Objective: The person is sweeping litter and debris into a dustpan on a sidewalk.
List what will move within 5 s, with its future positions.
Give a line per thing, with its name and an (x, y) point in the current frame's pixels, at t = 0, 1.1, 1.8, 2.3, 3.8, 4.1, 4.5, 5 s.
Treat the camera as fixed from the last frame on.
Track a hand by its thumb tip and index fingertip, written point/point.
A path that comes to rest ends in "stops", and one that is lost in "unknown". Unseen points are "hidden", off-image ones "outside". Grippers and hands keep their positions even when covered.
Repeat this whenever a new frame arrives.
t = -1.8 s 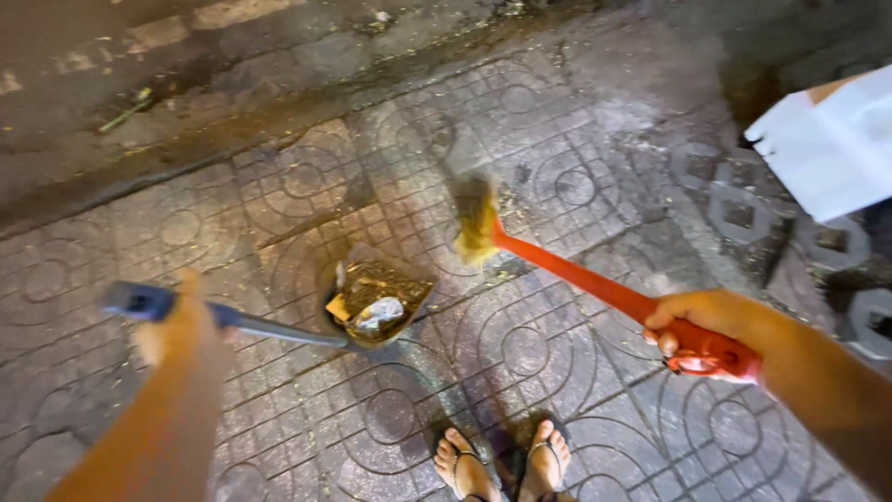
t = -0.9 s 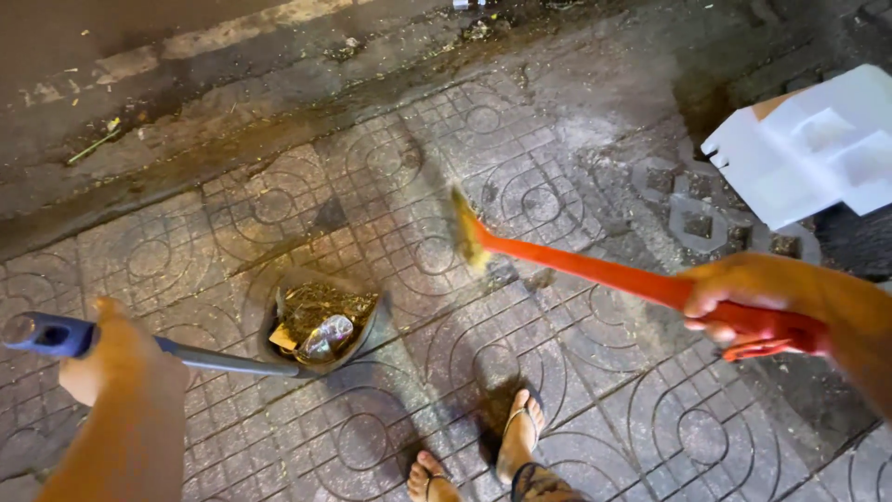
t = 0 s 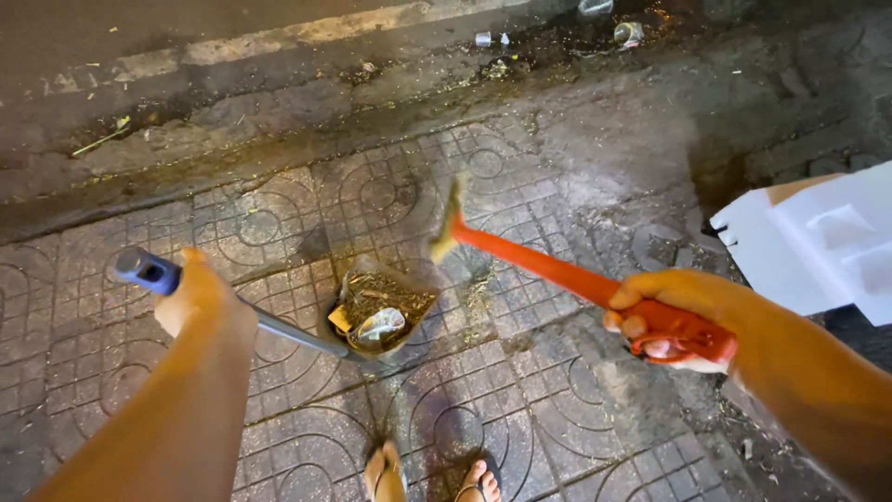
red-handled straw broom: (544, 266) (440, 218) (402, 172) (389, 156) (664, 169) (686, 130) (664, 37) (650, 33)
gray dustpan with long blue handle: (374, 318) (335, 304) (348, 289) (355, 293) (362, 296) stops
left hand: (188, 251)/(192, 266) (172, 250)/(170, 266) (176, 205)/(178, 220) (184, 212)/(188, 226) (476, 178)/(466, 176) (544, 160)/(537, 159) (704, 48)/(691, 56) (710, 10)/(696, 32)
right hand: (619, 298)/(619, 314) (499, 239)/(501, 255) (441, 181)/(438, 186) (425, 179)/(425, 189) (678, 204)/(669, 206) (771, 160)/(737, 155) (724, 60)/(717, 62) (734, 31)/(704, 39)

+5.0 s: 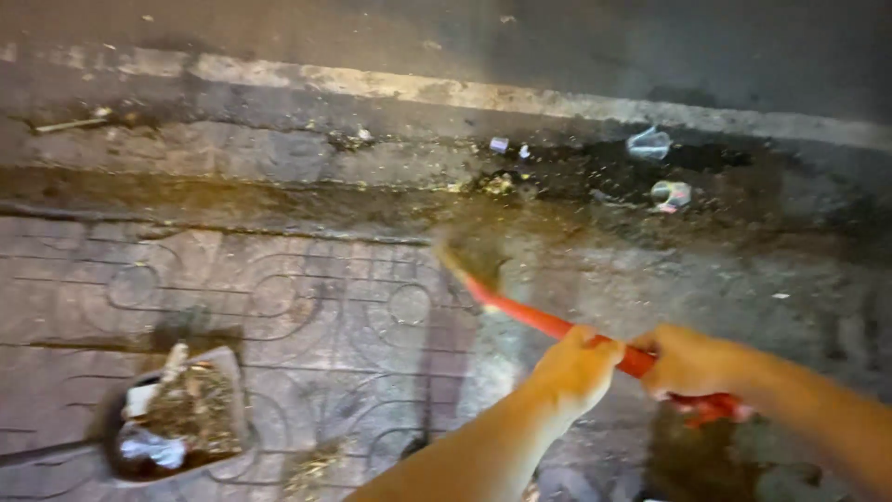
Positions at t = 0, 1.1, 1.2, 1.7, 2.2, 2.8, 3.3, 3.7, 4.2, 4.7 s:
red-handled straw broom: (546, 323) (598, 283) (580, 302) (602, 311) (596, 348) (502, 386) (494, 306) (452, 410) (465, 382) (424, 491)
left hand: (623, 351)/(612, 354) (695, 340)/(644, 332) (676, 341)/(629, 330) (671, 352)/(638, 329) (674, 364)/(645, 353) (589, 351)/(594, 359) (576, 317)/(582, 311) (540, 361)/(547, 360) (534, 364)/(546, 369) (532, 496)/(533, 498)
right hand: (656, 395)/(622, 369) (665, 338)/(654, 320) (638, 351)/(629, 341) (731, 354)/(671, 325) (732, 371)/(667, 344) (619, 408)/(625, 405) (564, 327)/(557, 328) (588, 389)/(548, 385) (549, 408)/(557, 396) outside

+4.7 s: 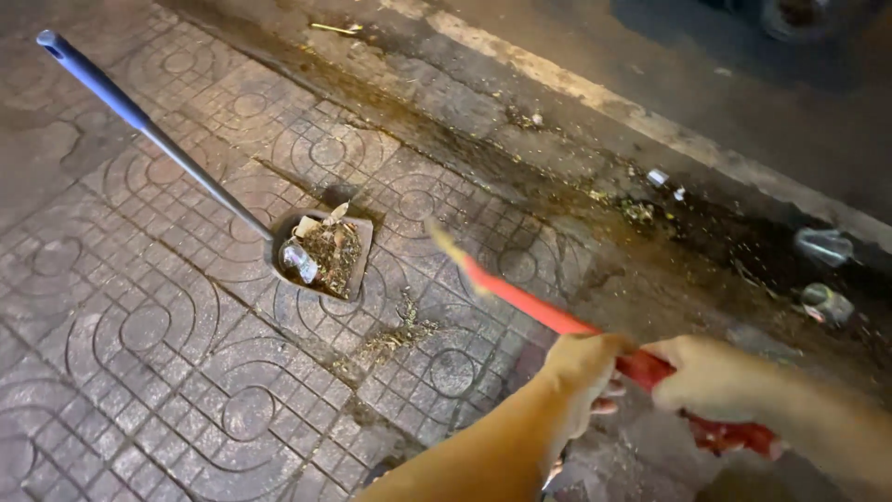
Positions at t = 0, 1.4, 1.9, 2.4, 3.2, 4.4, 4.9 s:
red-handled straw broom: (544, 314) outside outside outside outside outside outside
left hand: (634, 346)/(628, 356) outside outside outside outside outside outside
right hand: (669, 411)/(620, 377) outside outside outside outside outside outside

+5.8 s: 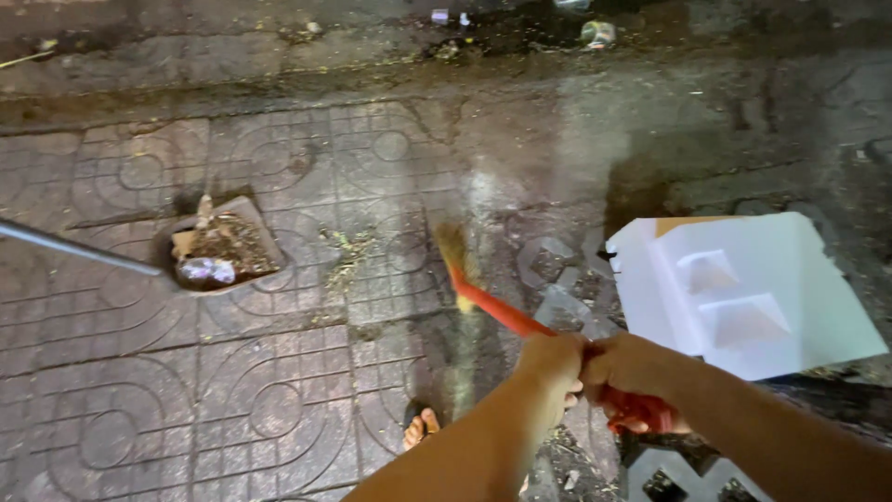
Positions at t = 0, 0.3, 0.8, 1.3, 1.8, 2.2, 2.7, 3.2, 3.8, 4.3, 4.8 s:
red-handled straw broom: (513, 318) (499, 274) (494, 267) (486, 273) (441, 207) (438, 185) (386, 132) (235, 136) outside (36, 177) outside
left hand: (586, 336)/(580, 348) (559, 308)/(554, 306) (540, 280)/(563, 286) (531, 280)/(545, 297) (496, 218)/(512, 225) (490, 173)/(501, 193) (448, 124)/(459, 134) (167, 151)/(186, 159) outside outside outside
right hand: (589, 387)/(583, 388) (596, 346)/(567, 321) (550, 314)/(545, 310) (528, 318)/(531, 316) (511, 246)/(498, 245) (487, 208)/(497, 210) (464, 152)/(455, 155) (267, 115)/(278, 122) outside (43, 193)/(67, 195) outside

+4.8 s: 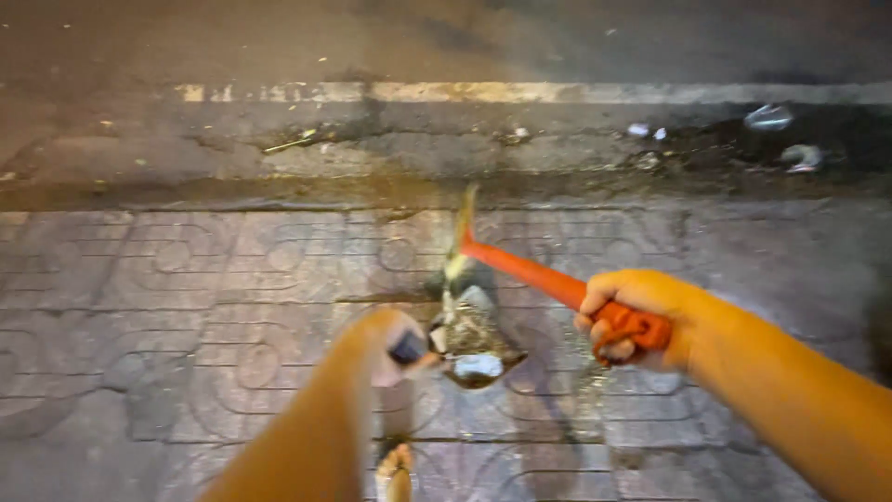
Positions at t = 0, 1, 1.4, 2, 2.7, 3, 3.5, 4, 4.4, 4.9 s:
red-handled straw broom: (537, 276) (439, 269) (387, 273) (365, 234) (488, 260) (504, 278) (505, 245) (532, 296) (529, 275) (552, 307)
gray dustpan with long blue handle: (471, 346) (472, 384) (480, 416) (471, 367) stops
left hand: (400, 326)/(403, 328) (388, 387)/(386, 390) (389, 387)/(386, 390) (398, 363)/(398, 366) (344, 352)/(351, 357) (371, 359)/(377, 363) (365, 362)/(365, 363) (398, 337)/(398, 343) (380, 347)/(375, 354) (404, 337)/(402, 337)
right hand: (586, 306)/(583, 310) (466, 292)/(471, 296) (423, 298)/(427, 306) (398, 261)/(403, 269) (520, 277)/(520, 284) (515, 303)/(524, 309) (542, 264)/(540, 268) (547, 331)/(551, 340) (560, 308)/(557, 311) (565, 344)/(565, 343)

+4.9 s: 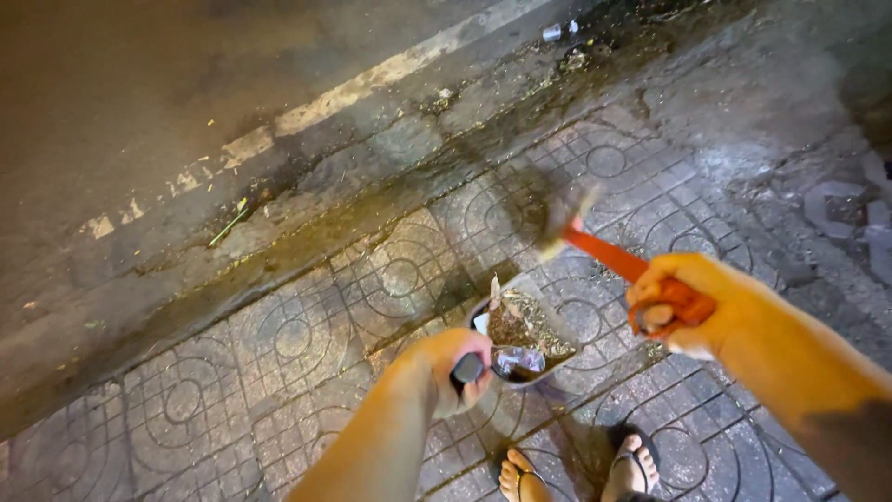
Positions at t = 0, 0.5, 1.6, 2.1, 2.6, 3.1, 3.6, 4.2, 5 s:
red-handled straw broom: (610, 257) (616, 222) (699, 257) (710, 230) (744, 301) (877, 335) (810, 440) (826, 483) (779, 439)
gray dustpan with long blue handle: (520, 335) (575, 317) (617, 325) (616, 329) (609, 335) (586, 366) (607, 380) (616, 391) (617, 387)
left hand: (487, 362)/(483, 362) (536, 357)/(526, 364) (529, 308)/(527, 340) (532, 320)/(512, 327) (516, 316)/(508, 312) (510, 319)/(504, 319) (528, 316)/(518, 311) (541, 336)/(532, 327) (542, 339)/(535, 333)
right hand: (643, 285)/(642, 284) (660, 221)/(656, 228) (744, 268)/(735, 273) (751, 260)/(752, 262) (800, 328)/(795, 341) outside outside outside (815, 495)/outside

